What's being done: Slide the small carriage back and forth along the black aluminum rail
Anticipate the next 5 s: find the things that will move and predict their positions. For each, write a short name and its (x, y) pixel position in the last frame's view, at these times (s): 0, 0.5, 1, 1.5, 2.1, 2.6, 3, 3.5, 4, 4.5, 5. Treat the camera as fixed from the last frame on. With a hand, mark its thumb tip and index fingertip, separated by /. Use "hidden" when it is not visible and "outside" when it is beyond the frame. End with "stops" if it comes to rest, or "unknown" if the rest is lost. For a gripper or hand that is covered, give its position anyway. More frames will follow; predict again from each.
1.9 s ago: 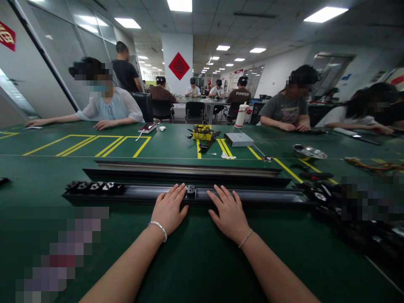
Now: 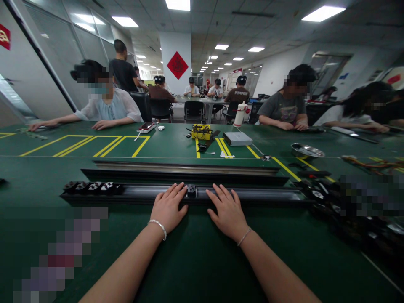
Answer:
left hand: (185, 205)/(188, 188) (186, 205)/(190, 188) (187, 205)/(190, 188) (190, 206)/(191, 190) (191, 206)/(192, 189) (191, 206)/(192, 189) (191, 206)/(193, 189) (191, 207)/(193, 189) (191, 208)/(192, 190) (191, 208)/(193, 193) (190, 204)/(192, 196)

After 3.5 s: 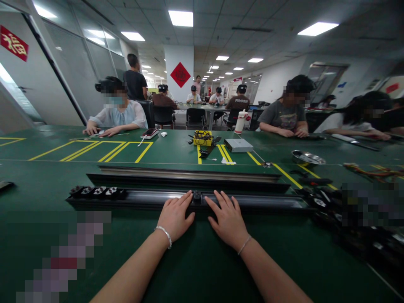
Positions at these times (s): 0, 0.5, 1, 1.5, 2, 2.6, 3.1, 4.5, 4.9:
right hand: (211, 216)/(206, 198) (206, 218)/(201, 200) (204, 218)/(200, 200) (206, 217)/(200, 200) (206, 219)/(199, 198) (206, 220)/(196, 202) (206, 219)/(198, 203) (206, 218)/(199, 199) (206, 219)/(197, 202)

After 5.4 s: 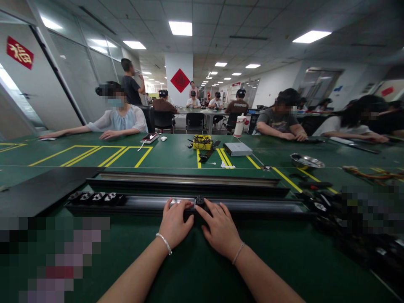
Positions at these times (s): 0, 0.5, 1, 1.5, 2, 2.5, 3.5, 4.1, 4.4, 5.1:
right hand: (205, 225)/(197, 207) (205, 225)/(197, 207) (205, 225)/(197, 207) (206, 223)/(199, 203) (198, 207)/(199, 193) (199, 204)/(197, 195) (201, 203)/(198, 194) (202, 204)/(202, 193) stops

